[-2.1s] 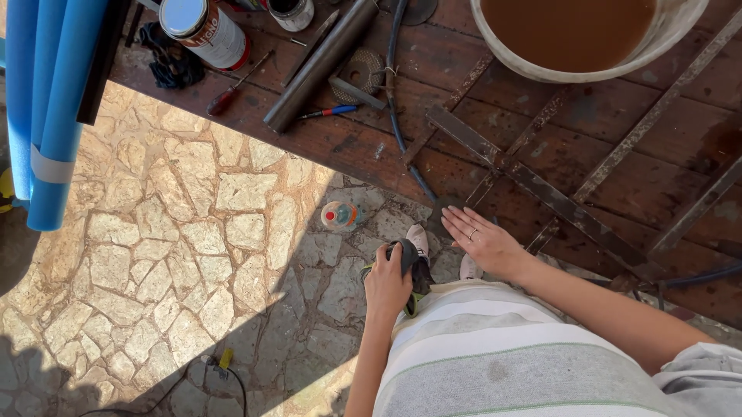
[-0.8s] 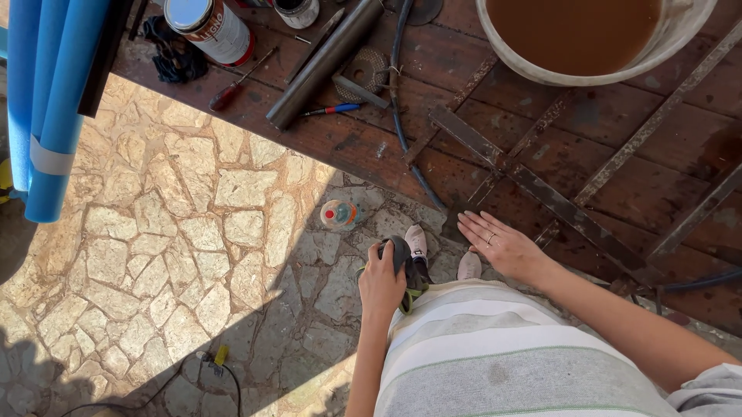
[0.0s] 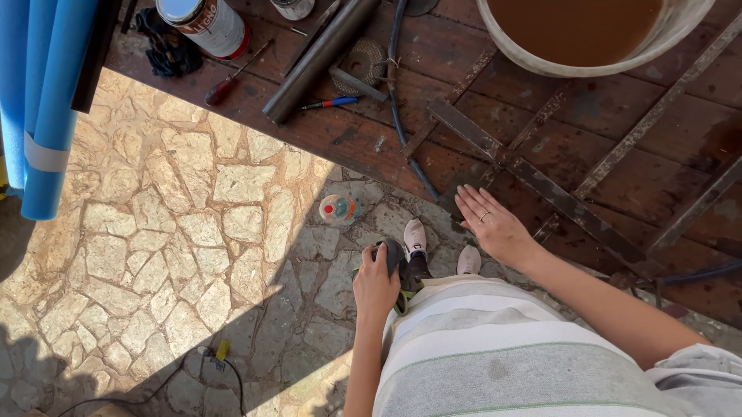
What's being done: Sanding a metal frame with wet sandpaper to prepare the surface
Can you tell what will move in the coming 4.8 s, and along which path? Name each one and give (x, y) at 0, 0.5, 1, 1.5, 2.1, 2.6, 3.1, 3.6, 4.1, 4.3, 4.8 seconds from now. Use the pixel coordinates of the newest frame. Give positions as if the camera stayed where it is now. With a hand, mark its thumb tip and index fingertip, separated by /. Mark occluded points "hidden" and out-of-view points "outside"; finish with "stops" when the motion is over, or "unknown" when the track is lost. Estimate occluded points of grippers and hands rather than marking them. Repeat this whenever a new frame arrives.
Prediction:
dark sandpaper sheet: (460, 199) (468, 210) (451, 206) (483, 195) (458, 210) (454, 220) (451, 209) (455, 203) (450, 214) (463, 201) (454, 218)
right hand: (459, 221)/(454, 198) (471, 229)/(465, 205) (451, 230)/(444, 206) (483, 221)/(476, 196) (465, 227)/(456, 205) (456, 244)/(446, 220) (452, 233)/(446, 209) (455, 226)/(451, 201) (452, 239)/(445, 216) (463, 226)/(459, 201) (458, 240)/(451, 216)

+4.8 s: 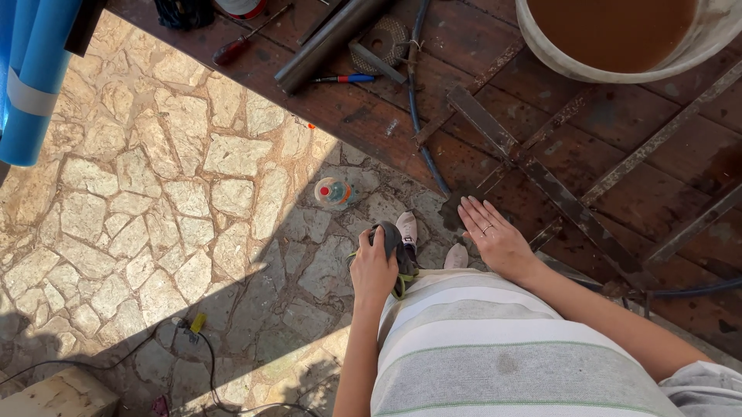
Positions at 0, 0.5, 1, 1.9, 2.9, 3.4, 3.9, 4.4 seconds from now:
dark sandpaper sheet: (460, 210) (467, 201) (626, 209) (685, 257) (713, 301) (653, 296) (535, 271) (501, 161)
gray rag with green trim: (394, 248) (396, 246) (447, 190) (424, 207) (446, 186) (437, 202) (374, 302) (338, 345)
left hand: (393, 252)/(380, 230) (399, 250)/(385, 226) (492, 193)/(493, 161) (489, 171)/(480, 149) (498, 174)/(483, 146) (467, 194)/(460, 171) (374, 281)/(359, 272) (326, 328)/(309, 322)
right hand: (461, 233)/(457, 208) (468, 224)/(465, 199) (648, 225)/(641, 196) (705, 277)/(698, 244) (738, 330)/(729, 290) (678, 327)/(668, 282) (566, 280)/(554, 270) (511, 177)/(515, 149)

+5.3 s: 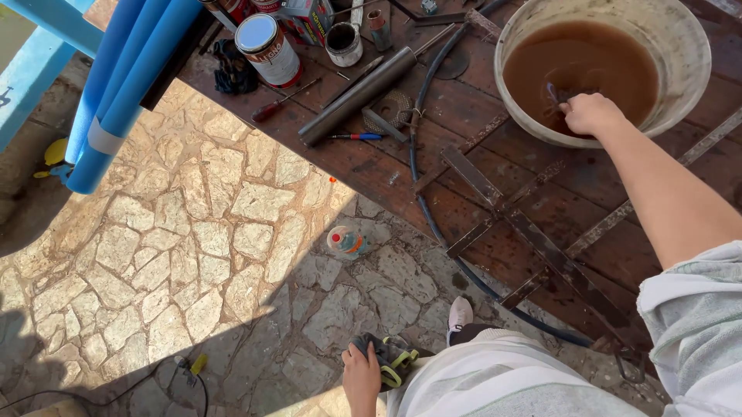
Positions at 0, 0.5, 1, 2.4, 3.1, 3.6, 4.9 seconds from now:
dark sandpaper sheet: (570, 98) outside (568, 105) (456, 236) (471, 232) (469, 239) (440, 247)
gray rag with green trim: (388, 359) (392, 339) (384, 344) (331, 323) (339, 332) (351, 327) (340, 332)
left hand: (370, 344)/(352, 345) (379, 319)/(362, 318) (370, 327)/(352, 326) (323, 310)/(308, 305) (321, 319)/(306, 315) (322, 316)/(319, 300) (295, 300)/(315, 297)
right hand: (564, 105)/(569, 111) (662, 10)/outside (590, 103)/(590, 81) (457, 258)/(453, 234) (475, 257)/(468, 233) (473, 263)/(466, 238) (441, 272)/(437, 248)

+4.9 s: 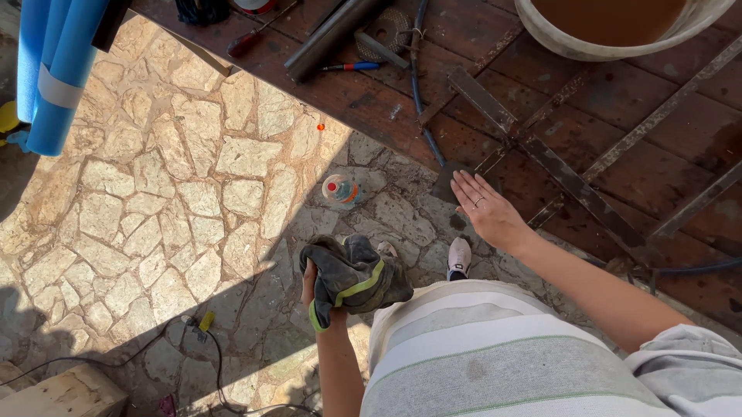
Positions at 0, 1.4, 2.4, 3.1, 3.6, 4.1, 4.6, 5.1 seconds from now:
dark sandpaper sheet: (452, 183) (475, 169) (481, 154) (486, 166) (479, 168) (461, 181) stops
gray rag with green trim: (352, 276) (367, 272) (373, 272) (371, 271) (362, 265) (345, 259) (318, 255) (336, 251)
left hand: (304, 248)/(322, 244) (344, 248)/(350, 243) (354, 247)/(359, 242) (350, 246)/(355, 239) (347, 239)/(349, 229) (321, 239)/(325, 228) (296, 230)/(294, 221) (322, 226)/(328, 214)
right hand: (453, 209)/(449, 184) (472, 192)/(473, 167) (476, 175)/(481, 151) (481, 186)/(488, 163) (472, 191)/(476, 165) (466, 207)/(461, 180) stops

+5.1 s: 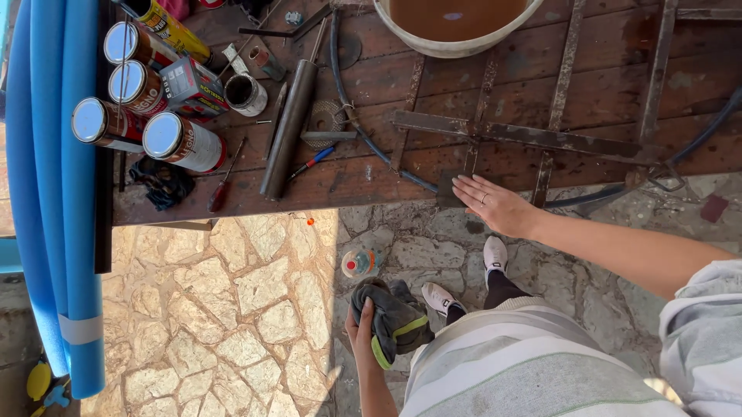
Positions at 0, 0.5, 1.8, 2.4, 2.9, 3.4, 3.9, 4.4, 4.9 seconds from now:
dark sandpaper sheet: (454, 189) (458, 204) (633, 95) (627, 102) (550, 107) outside (466, 0) (463, 24) (488, 65)
gray rag with green trim: (391, 317) (401, 311) (432, 218) (446, 293) (452, 308) (430, 281) (414, 288) (415, 279) (422, 280)
left hand: (366, 302)/(364, 290) (377, 298)/(365, 292) (462, 175)/(442, 163) (452, 267)/(442, 266) (439, 284)/(429, 296) (419, 258)/(407, 268) (402, 265)/(391, 273) (410, 256)/(399, 266) (415, 257)/(401, 264)
right hand: (471, 212)/(452, 190) (475, 221)/(455, 205) (654, 105)/(636, 78) (653, 107)/(630, 94) (575, 91)/(553, 92) outside outside (471, 9)/outside (496, 96)/(483, 74)

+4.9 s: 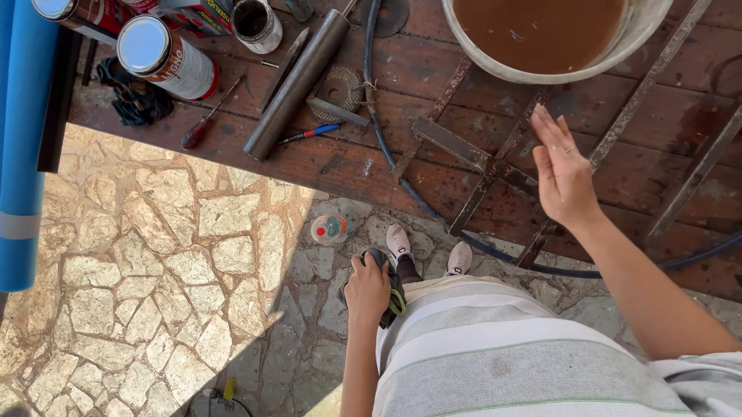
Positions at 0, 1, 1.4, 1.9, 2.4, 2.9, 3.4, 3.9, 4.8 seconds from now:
dark sandpaper sheet: (539, 110) (450, 215) (469, 201) (470, 202) (468, 197) (471, 204) (450, 235) (458, 204) (466, 198)
right hand: (533, 149)/(530, 117) (459, 233)/(454, 209) (462, 235)/(457, 212) (469, 236)/(463, 212) (466, 228)/(459, 205) (468, 234)/(463, 211) (461, 252)/(450, 228) (464, 234)/(455, 210) (469, 231)/(462, 207)

